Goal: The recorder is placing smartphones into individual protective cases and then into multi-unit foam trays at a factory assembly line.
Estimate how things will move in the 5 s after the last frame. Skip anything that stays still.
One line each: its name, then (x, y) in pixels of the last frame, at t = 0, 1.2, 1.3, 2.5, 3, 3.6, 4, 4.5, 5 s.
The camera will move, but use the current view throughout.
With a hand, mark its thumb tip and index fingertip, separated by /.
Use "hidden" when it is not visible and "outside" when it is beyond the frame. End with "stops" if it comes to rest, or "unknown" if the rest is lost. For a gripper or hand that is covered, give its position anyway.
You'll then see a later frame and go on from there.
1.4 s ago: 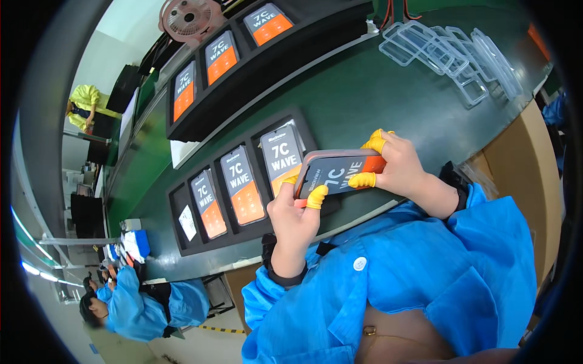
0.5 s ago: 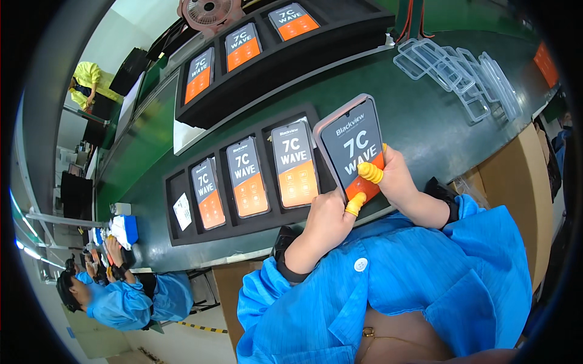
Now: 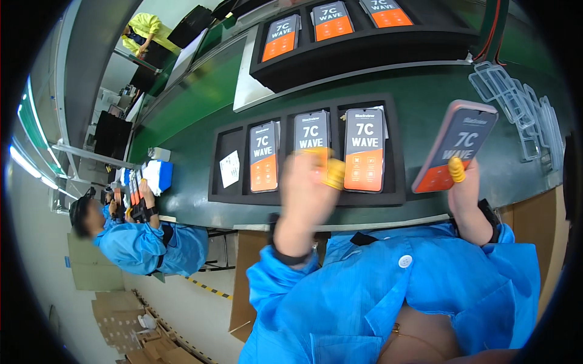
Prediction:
smartphone in clear case: (455, 147) (255, 147) (218, 147) (226, 166) (212, 159) (269, 37) stops
black foam phone tray: (308, 153) (308, 153) (308, 153) (300, 153) (352, 127) (351, 14) (353, 15) (353, 9) (353, 9)
left hand: (333, 169)/(319, 159) (247, 170)/(259, 159) (217, 164)/(227, 159) (210, 177)/(199, 179) (185, 192)/(187, 184) (230, 62)/(237, 67) (228, 80)/(241, 69) (246, 100)/(254, 92) (397, 148)/(389, 140)
right hand: (450, 159)/(448, 145) (418, 176)/(429, 131) (431, 164)/(443, 135) (394, 191)/(407, 156) (467, 149)/(474, 119) (456, 14)/(460, 10) (461, 19)/(456, 17) (471, 32)/(466, 28) unknown

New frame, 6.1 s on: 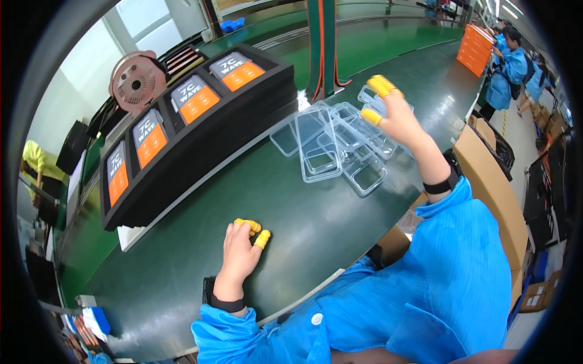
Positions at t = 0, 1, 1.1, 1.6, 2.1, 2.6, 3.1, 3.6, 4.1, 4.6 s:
clear plastic phone case: (318, 143) (318, 143) (318, 143) (318, 138) (326, 129) (368, 144) hidden hidden hidden hidden
clear plastic phone case: hidden hidden hidden hidden hidden hidden (361, 130) (332, 74) (332, 118) (332, 118)
right hand: (364, 121)/(368, 89) (363, 94)/(357, 74) (352, 105)/(345, 79) (305, 162)/(304, 142) (333, 105)/(307, 105) (372, 113)/(362, 84) (352, 128)/(350, 117) (356, 50)/(350, 52) (370, 103)/(366, 89) (358, 162)/(359, 126)

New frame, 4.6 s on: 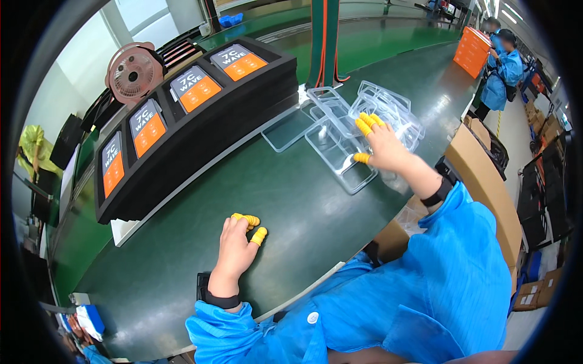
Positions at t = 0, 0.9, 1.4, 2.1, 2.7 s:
clear plastic phone case: (366, 144) (357, 69) (389, 109) stops
clear plastic phone case: (292, 127) (292, 127) (292, 127) (345, 152) (335, 125)
right hand: (357, 157)/(359, 122) (390, 90)/(387, 77) (294, 166)/(288, 141) (370, 155)/(361, 154) (342, 152)/(336, 136)

